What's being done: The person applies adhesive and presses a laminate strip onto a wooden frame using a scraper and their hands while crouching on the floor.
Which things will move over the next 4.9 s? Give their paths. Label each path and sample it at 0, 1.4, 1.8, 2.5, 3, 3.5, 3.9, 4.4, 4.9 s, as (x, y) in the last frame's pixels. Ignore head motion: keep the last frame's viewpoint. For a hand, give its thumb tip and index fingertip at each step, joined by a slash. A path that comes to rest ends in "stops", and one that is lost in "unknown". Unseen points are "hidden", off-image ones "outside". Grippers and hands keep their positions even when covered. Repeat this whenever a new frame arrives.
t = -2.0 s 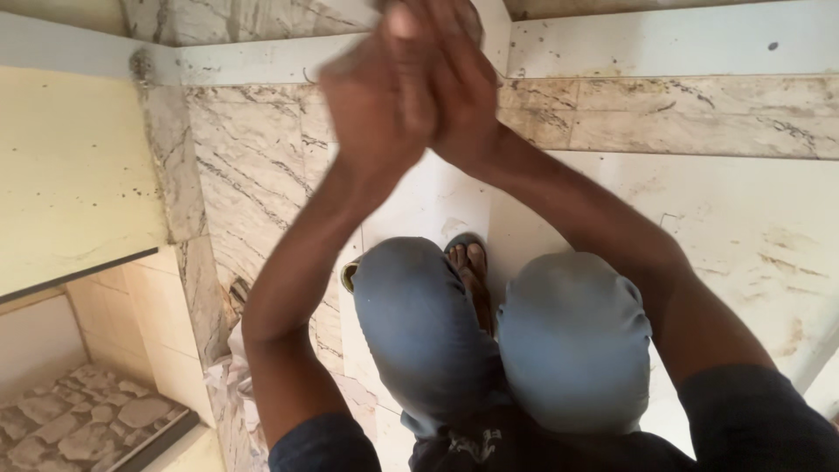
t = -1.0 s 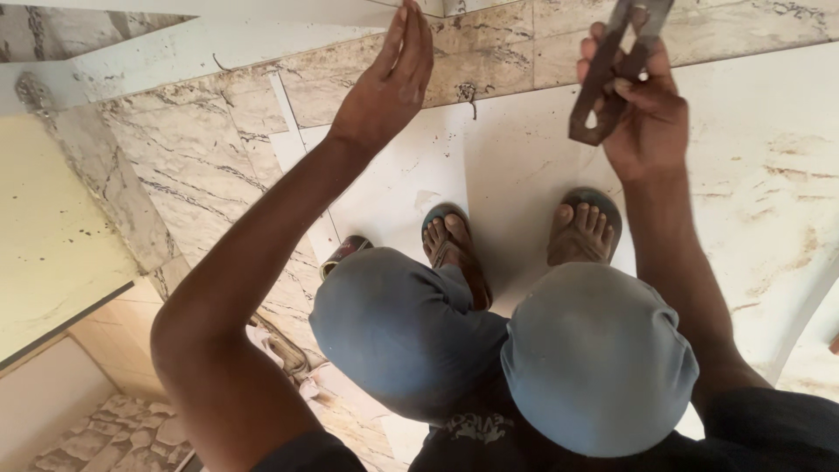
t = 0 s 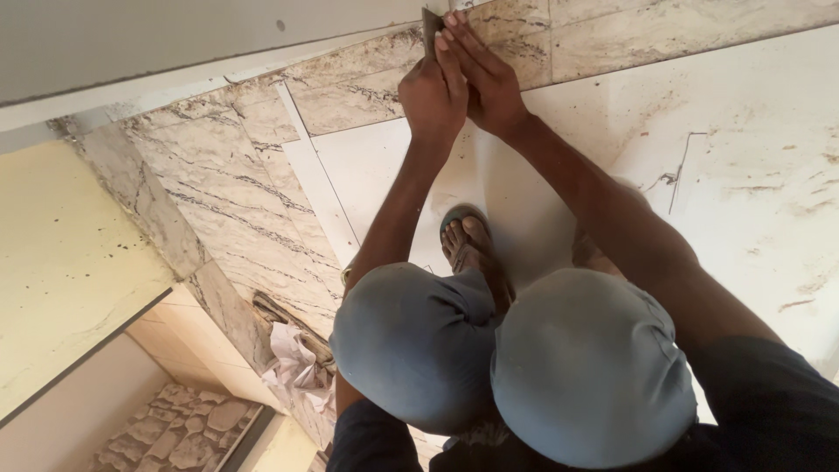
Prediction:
slotted metal scraper blade: (435, 33) (431, 23) (427, 25) (422, 25) (422, 22) (402, 4) (422, 50) (390, 21) (412, 28)
left hand: (445, 49)/(448, 64) (445, 41)/(443, 45) (432, 39)/(431, 41) (428, 44)/(431, 42) (425, 39)/(424, 35) (428, 53)/(426, 49) (420, 52)/(426, 62) (410, 68)/(418, 82) (411, 43)/(418, 57)
right hand: (448, 68)/(442, 31) (440, 52)/(438, 17) (423, 53)/(422, 14) (424, 50)/(422, 16) (423, 49)/(419, 11) (416, 54)/(416, 17) (415, 57)/(412, 24) (401, 69)/(396, 35) (400, 57)/(398, 17)

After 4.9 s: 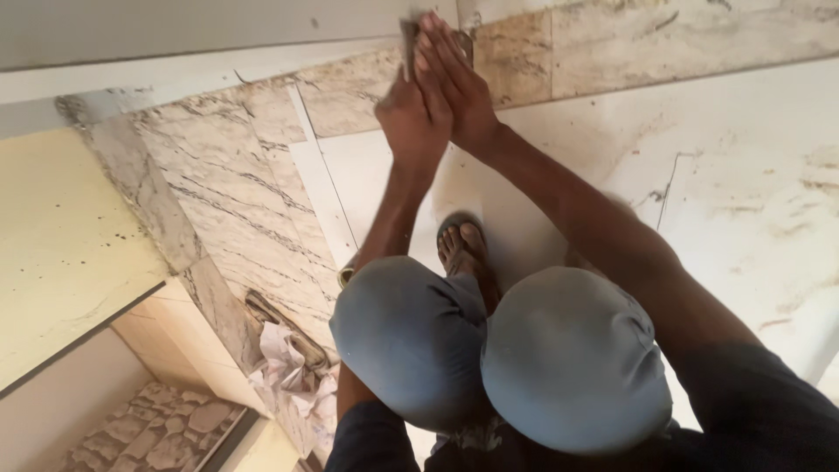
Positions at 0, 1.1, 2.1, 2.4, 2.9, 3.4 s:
slotted metal scraper blade: (418, 47) (434, 72) (424, 49) (457, 66) (600, 119) (574, 111)
left hand: (416, 60)/(422, 74) (431, 73)/(435, 93) (422, 61)/(428, 78) (436, 111)/(448, 97) (421, 86)/(451, 46) (491, 115)/(483, 109)
right hand: (405, 73)/(406, 37) (422, 81)/(423, 46) (411, 66)/(414, 29) (460, 82)/(458, 41) (614, 113)/(601, 84) (573, 126)/(578, 79)

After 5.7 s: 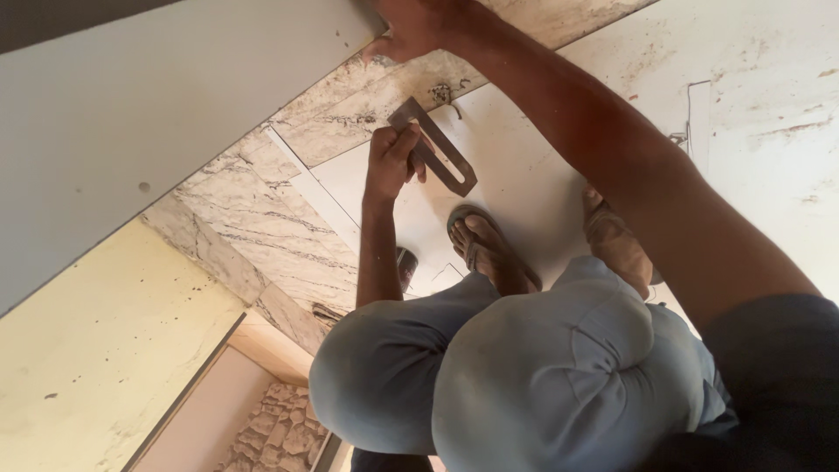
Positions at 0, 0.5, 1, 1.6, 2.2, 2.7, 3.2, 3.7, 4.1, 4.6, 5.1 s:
slotted metal scraper blade: (433, 146) (432, 144) (437, 136) (411, 140) (429, 92) (435, 91) (420, 84) (414, 69) (376, 89) (354, 85) (375, 76)
left hand: (414, 124)/(427, 152) (413, 124)/(426, 149) (418, 122)/(430, 146) (389, 122)/(400, 148) (412, 81)/(433, 105) (435, 105)/(427, 102) (418, 134)/(407, 79) (405, 127)/(404, 90) (367, 161)/(386, 109) (360, 135)/(373, 86) (358, 139)/(373, 96)

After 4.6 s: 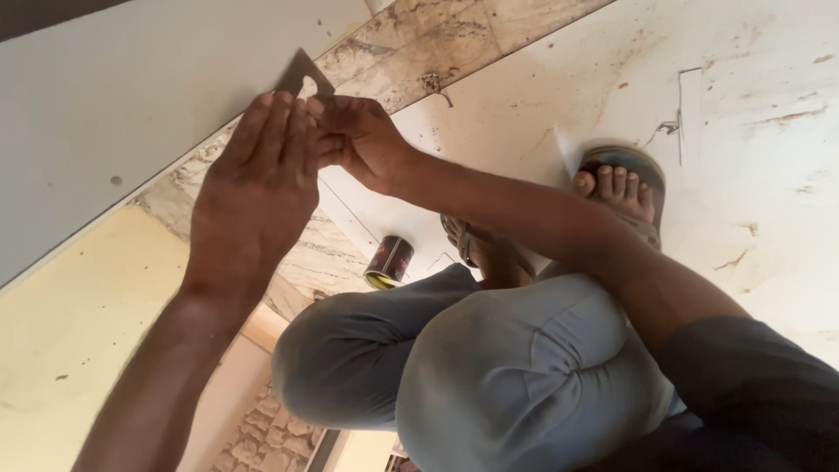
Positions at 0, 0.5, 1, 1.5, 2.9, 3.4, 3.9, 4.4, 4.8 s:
slotted metal scraper blade: (303, 94) (325, 86) (318, 81) (293, 78) (341, 35) (365, 31) (348, 202) (358, 180) (369, 39)
left hand: (301, 144)/(312, 97) (301, 147)/(314, 107) (286, 154)/(300, 113) (277, 156)/(295, 100) (344, 102)/(349, 65) (348, 99)/(347, 77) (332, 227)/(353, 205) (345, 200)/(358, 179) (356, 101)/(358, 71)
right hand: (329, 101)/(321, 114) (337, 108)/(324, 112) (329, 103)/(315, 110) (337, 95)/(328, 106) (378, 58)/(386, 60) (388, 48)/(385, 54) (391, 45)/(378, 7) (436, 40)/(424, 55) (410, 50)/(391, 64)

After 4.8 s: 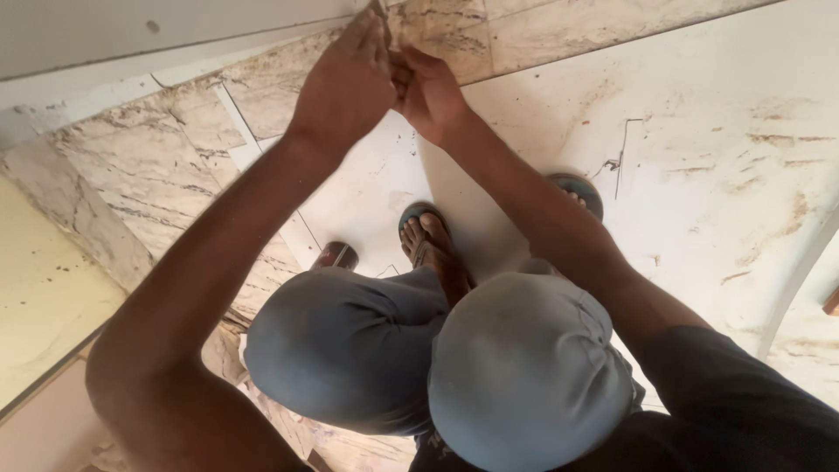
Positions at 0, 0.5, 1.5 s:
slotted metal scraper blade: (378, 26) (387, 163) (382, 179)
left hand: (361, 80)/(368, 51) (375, 170)/(379, 159) (369, 193)/(384, 185)
right hand: (409, 49)/(385, 58) (392, 66)/(383, 19) (417, 71)/outside

